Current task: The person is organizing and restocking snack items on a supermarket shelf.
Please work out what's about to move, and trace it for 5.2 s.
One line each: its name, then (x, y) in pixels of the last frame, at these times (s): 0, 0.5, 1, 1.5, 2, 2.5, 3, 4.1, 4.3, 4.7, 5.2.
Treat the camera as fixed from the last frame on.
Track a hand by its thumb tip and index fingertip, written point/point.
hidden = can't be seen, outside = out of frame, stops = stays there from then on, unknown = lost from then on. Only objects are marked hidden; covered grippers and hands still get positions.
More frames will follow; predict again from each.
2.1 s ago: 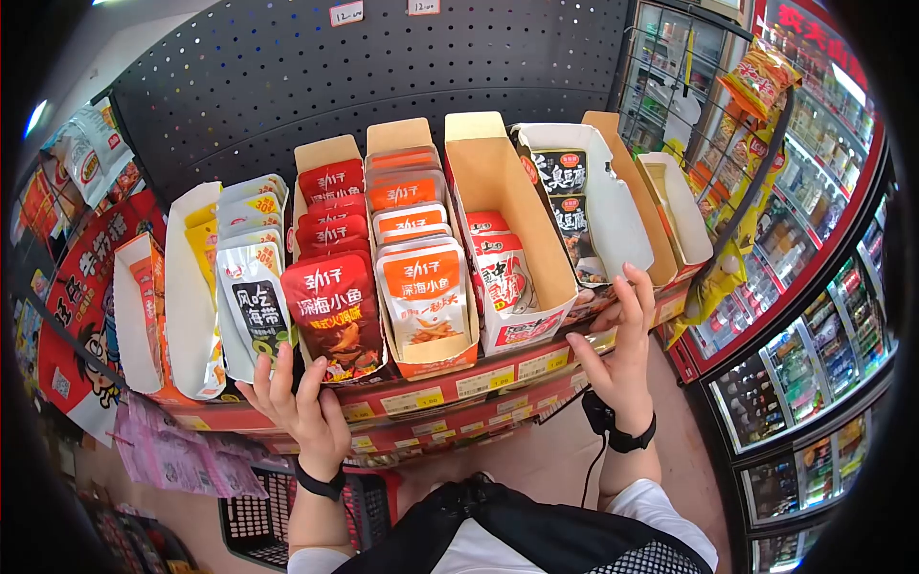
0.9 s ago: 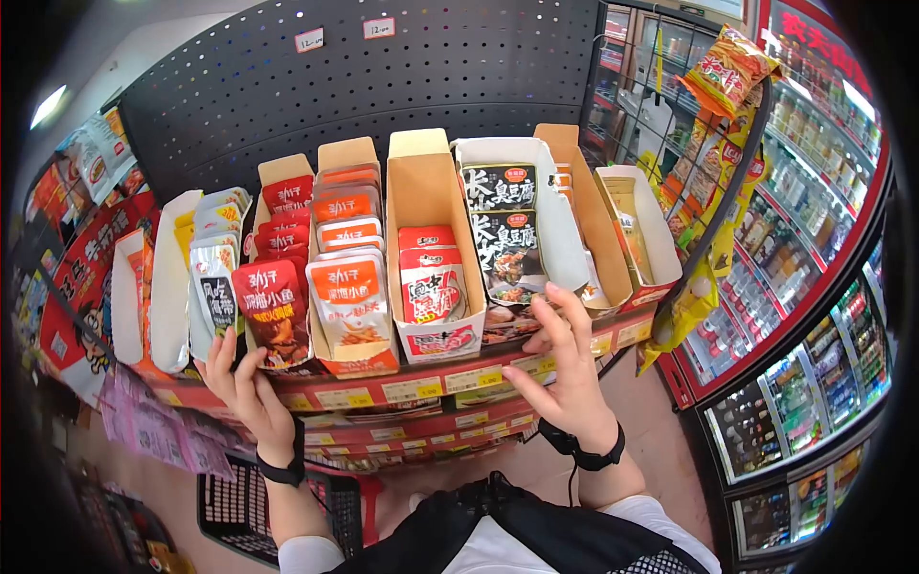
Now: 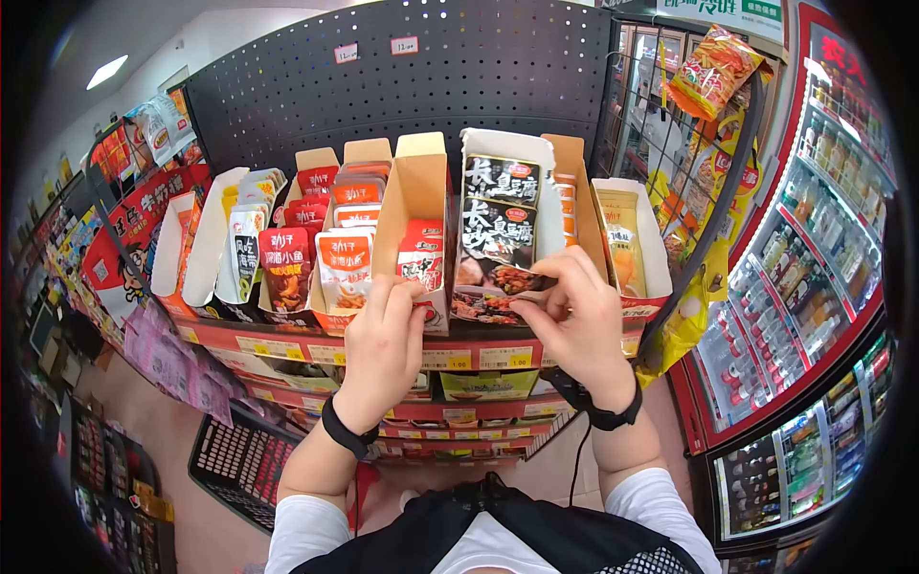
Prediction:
black stinky tofu display box: (503, 230) (515, 163) (433, 203) (452, 209) (429, 240) stops
red and white snack display box: (414, 237) hidden hidden hidden (507, 237) stops
left hand: (415, 313)/(419, 291) (514, 334)/(518, 305) (408, 452)/(428, 440) (390, 459)/(404, 451) (403, 465)/(418, 457) (423, 465)/(438, 460) (517, 408)/(548, 389) (574, 342)/(591, 302) (568, 346)/(588, 300) (488, 378)/(526, 343) (290, 268)/(275, 221)
right hand: (521, 306)/(534, 275) (538, 294)/(573, 264) (440, 297)/(451, 270) (457, 310)/(467, 291) (435, 308)/(430, 273) (506, 331)/(518, 285) (614, 321)/(634, 291) stops

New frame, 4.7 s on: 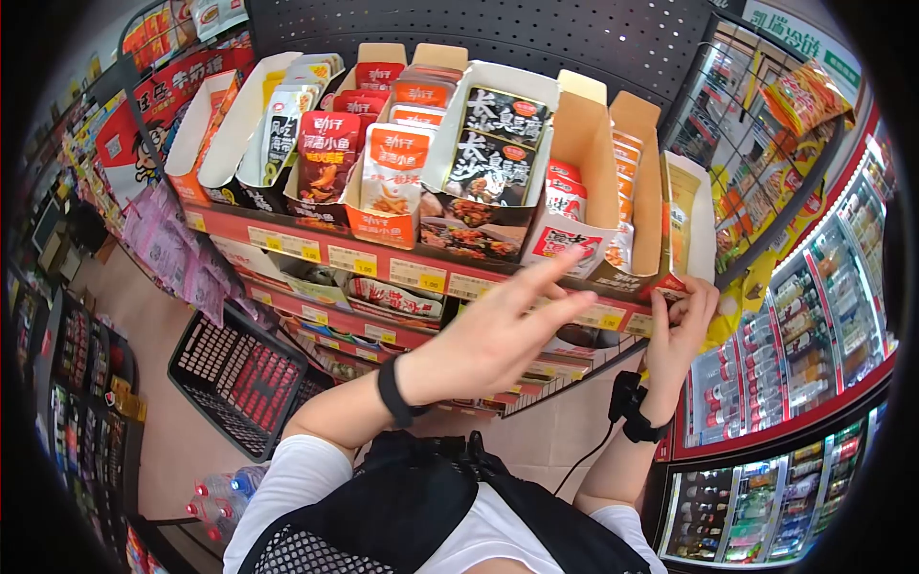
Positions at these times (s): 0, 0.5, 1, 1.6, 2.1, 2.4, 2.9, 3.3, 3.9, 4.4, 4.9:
bunch of dark red fish snack packets: (333, 146) (345, 137) (330, 142) (325, 148) (324, 148) (305, 136) (316, 132) (332, 147) (327, 147) stops
left hand: (528, 320)/(586, 290) (331, 157)/(328, 101) (310, 180)/(307, 132) (278, 198)/(290, 131) (270, 194)/(274, 152) (274, 185)/(266, 141) (281, 191)/(278, 146) (283, 191)/(281, 148) (287, 189)/(274, 140) stops
right hand: (659, 294)/(679, 278) (659, 295)/(678, 277) (660, 284)/(700, 254) (345, 155)/(343, 117) (332, 134)/(353, 112) (298, 158)/(312, 152) (307, 147)/(323, 144) (343, 137)/(348, 133) (330, 130)/(330, 120) (322, 97)/(327, 90) (306, 136)/(320, 136)

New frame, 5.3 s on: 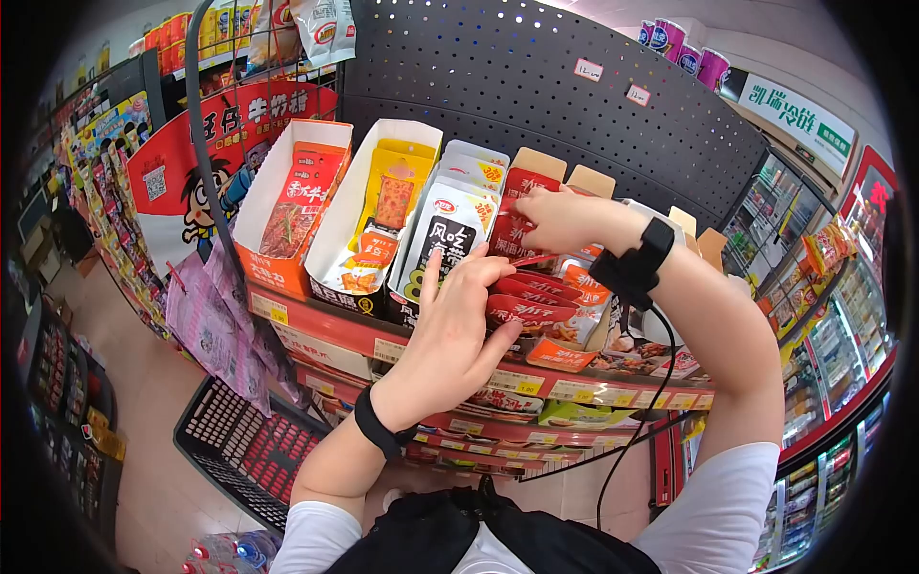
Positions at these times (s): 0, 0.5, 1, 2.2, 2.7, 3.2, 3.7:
bunch of dark red fish snack packets: (526, 276) (530, 278) (532, 276) (522, 252) (515, 264) stops
left hand: (506, 324)/(510, 267) (513, 315)/(517, 259) (510, 314)/(514, 252) (508, 337)/(525, 305) (494, 361)/(523, 341) (432, 405)/(457, 400) (444, 459)/(459, 459)
right hand: (525, 233)/(522, 207) (521, 237)/(520, 226) (507, 229)/(531, 236) (548, 210)/(540, 187) (550, 282)/(524, 217) (546, 476)/(524, 445) (523, 484)/(530, 462)

